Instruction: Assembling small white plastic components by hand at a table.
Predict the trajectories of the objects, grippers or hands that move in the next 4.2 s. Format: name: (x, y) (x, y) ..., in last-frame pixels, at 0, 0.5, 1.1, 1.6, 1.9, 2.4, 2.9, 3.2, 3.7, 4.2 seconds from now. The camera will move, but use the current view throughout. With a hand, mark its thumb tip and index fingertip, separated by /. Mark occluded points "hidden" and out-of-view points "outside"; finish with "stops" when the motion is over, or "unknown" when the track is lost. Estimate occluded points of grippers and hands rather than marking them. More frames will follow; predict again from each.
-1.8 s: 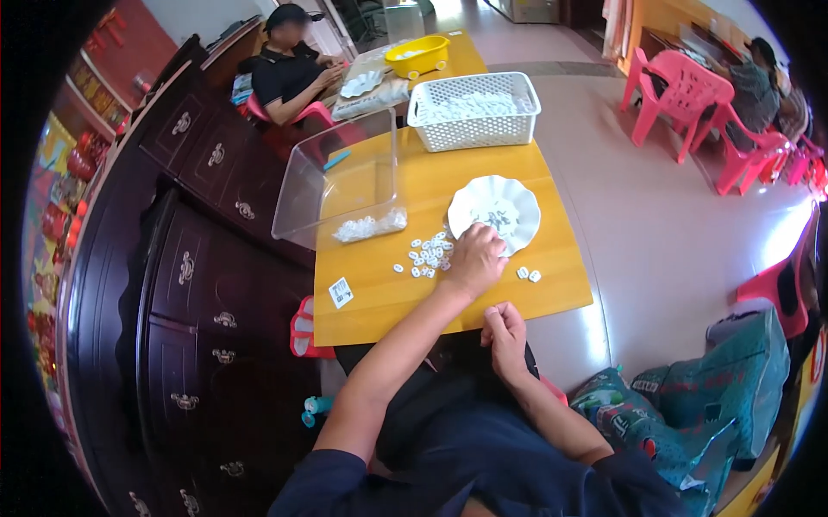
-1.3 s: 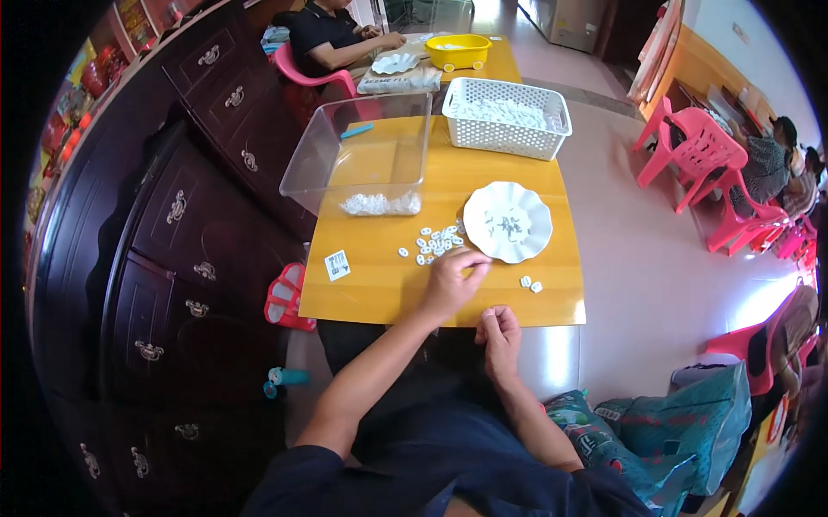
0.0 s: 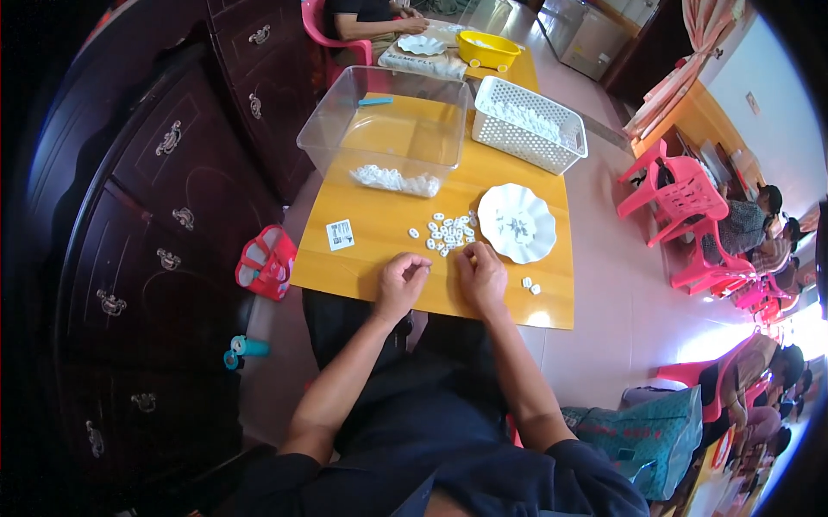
small white oval plastic piece: (468, 252) (460, 282) (458, 292) (460, 289) (459, 291) (456, 293) (454, 293) (453, 293) (458, 292) (463, 290)
left hand: (425, 268)/(426, 266) (448, 280)/(450, 274) (454, 291)/(457, 286) (451, 284)/(452, 275) (452, 287)/(454, 278) (450, 291)/(450, 284) (454, 290)/(456, 285) (449, 291)/(452, 279) (453, 290)/(455, 275) (423, 250)/(423, 237)
right hand: (461, 255)/(470, 254) (466, 285)/(465, 280) (463, 293)/(457, 295) (465, 290)/(458, 291) (464, 292)/(458, 292) (460, 293)/(455, 292) (457, 295)/(454, 296) (457, 295)/(454, 295) (461, 293)/(456, 292) (467, 289)/(463, 290)

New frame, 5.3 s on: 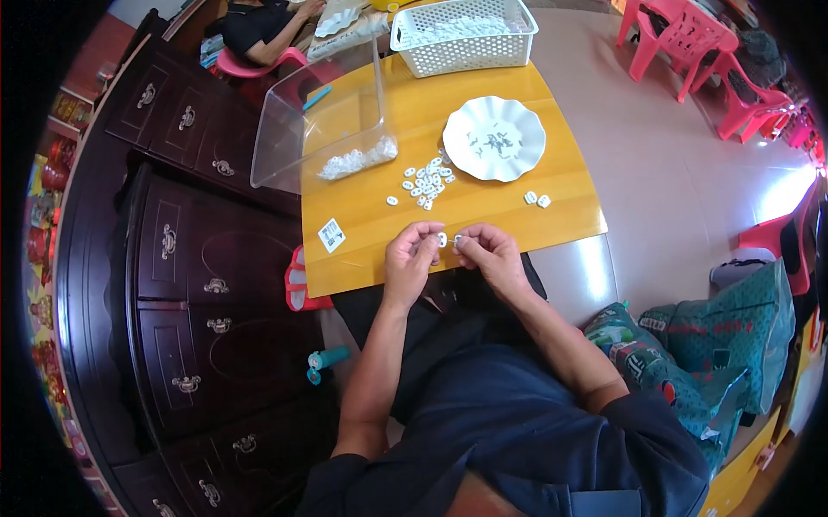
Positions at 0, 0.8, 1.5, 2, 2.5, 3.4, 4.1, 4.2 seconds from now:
small white oval plastic piece: (458, 239) (482, 219) (459, 241) (453, 247) (457, 246) (457, 248) hidden hidden
small white oval plastic piece: (441, 239) (494, 273) (431, 248) (438, 249) (442, 247) (445, 247) hidden hidden
left hand: (436, 237)/(442, 228) (490, 274)/(494, 264) (426, 248)/(430, 237) (432, 249)/(435, 237) stops
right hand: (462, 239)/(458, 240) (488, 221)/(484, 220) (462, 242)/(461, 242) (457, 249)/(457, 249) (459, 248)/(458, 248) (460, 248)/(458, 249) (450, 249)/(445, 248) (443, 250)/(437, 250)

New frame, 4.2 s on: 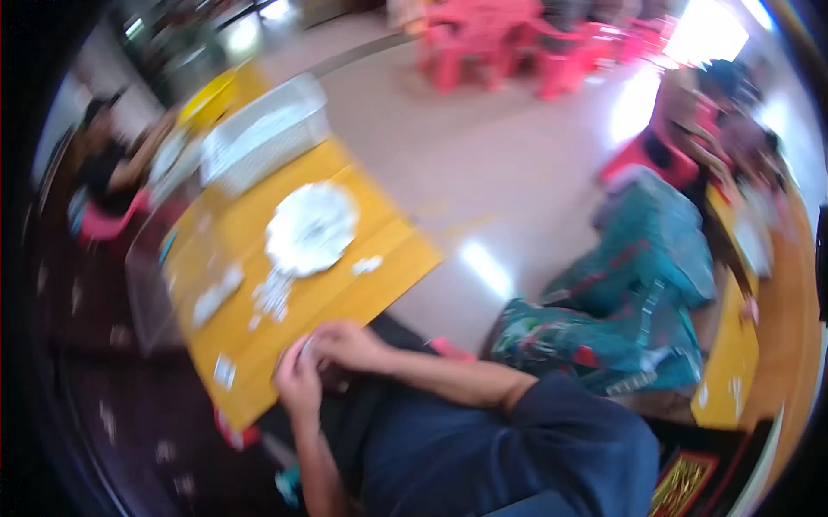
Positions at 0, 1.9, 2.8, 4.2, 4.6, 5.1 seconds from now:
small white oval plastic piece: hidden (323, 342) (383, 266) hidden hidden hidden
small white oval plastic piece: hidden (319, 343) (383, 266) hidden hidden hidden
left hand: (307, 349)/(306, 337) (328, 342)/(319, 330) (333, 312)/(318, 292) (337, 263)/(328, 251) (337, 264)/(337, 260) (334, 265)/(328, 254)
right hand: (316, 343)/(313, 345) (326, 329)/(326, 342) (385, 249)/(400, 252) (358, 287)/(364, 286) stops

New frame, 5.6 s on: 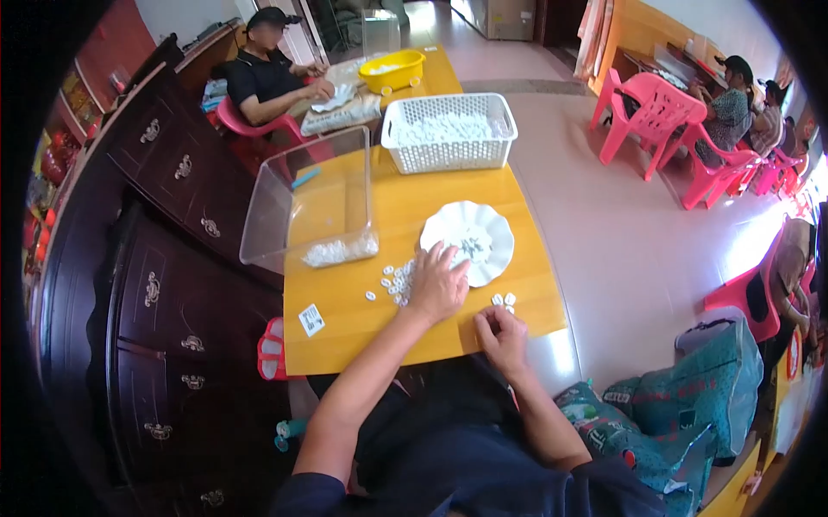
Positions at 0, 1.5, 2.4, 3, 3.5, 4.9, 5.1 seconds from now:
small white oval plastic piece: hidden hidden hidden (427, 309) (426, 332) (419, 339) (419, 339)
left hand: (464, 278)/(466, 260) (469, 287)/(467, 284) (387, 335)/(387, 333) (390, 329)/(390, 326) (412, 335)/(412, 329) stops
right hand: (480, 315)/(484, 318) (482, 313)/(487, 315) (425, 293)/(422, 285) (427, 305)/(429, 305) (430, 331)/(426, 328) (424, 336)/(422, 337) (423, 338)/(421, 338)

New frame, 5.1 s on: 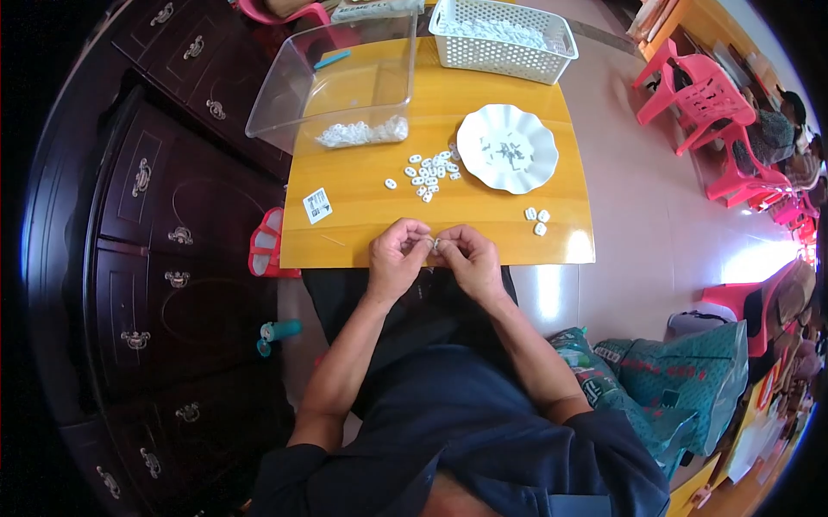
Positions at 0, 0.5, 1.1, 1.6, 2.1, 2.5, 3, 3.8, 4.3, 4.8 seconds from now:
small white oval plastic piece: (437, 243) (440, 242) (442, 237) (441, 239) (444, 235) (443, 235) (468, 222) (449, 235) (438, 241) (438, 241)
small white oval plastic piece: (389, 184) (389, 184) (389, 184) (389, 184) (386, 179) (397, 199) (465, 262) (422, 230) (427, 233) (439, 237)
left hand: (427, 239)/(425, 231) (429, 238)/(429, 226) (433, 236)/(436, 231) (427, 231)/(427, 227) (387, 183)/(381, 174) (394, 198)/(400, 198) (462, 261)/(462, 252) (413, 233)/(420, 221) (419, 233)/(426, 222) (431, 240)/(437, 226)
right hand: (442, 243)/(440, 243) (443, 241)/(440, 242) (445, 236)/(442, 237) (446, 236)/(443, 237) (450, 234)/(446, 233) (450, 234)/(446, 234) (472, 223)/(470, 218) (456, 233)/(452, 229) (444, 240)/(441, 236) (445, 240)/(440, 237)

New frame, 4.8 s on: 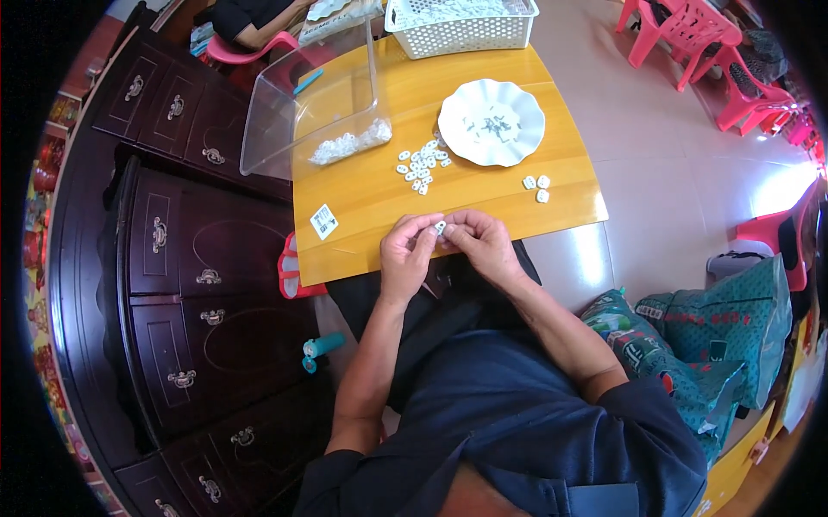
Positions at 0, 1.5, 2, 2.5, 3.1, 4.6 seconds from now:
small white oval plastic piece: (442, 230) (464, 220) (519, 196) (526, 186) (499, 201) (514, 194)
small white oval plastic piece: (440, 226) (464, 220) (519, 196) (526, 186) (499, 201) (514, 194)
left hand: (434, 231)/(438, 215) (457, 229)/(450, 204) (453, 181)/(447, 162) (454, 180)/(448, 184) (473, 207)/(469, 208) (483, 176)/(477, 141)
right hand: (448, 227)/(444, 225) (474, 211)/(474, 221) (526, 187)/(535, 194) (529, 183)/(539, 191) (505, 203)/(511, 197) (504, 204)/(503, 206)

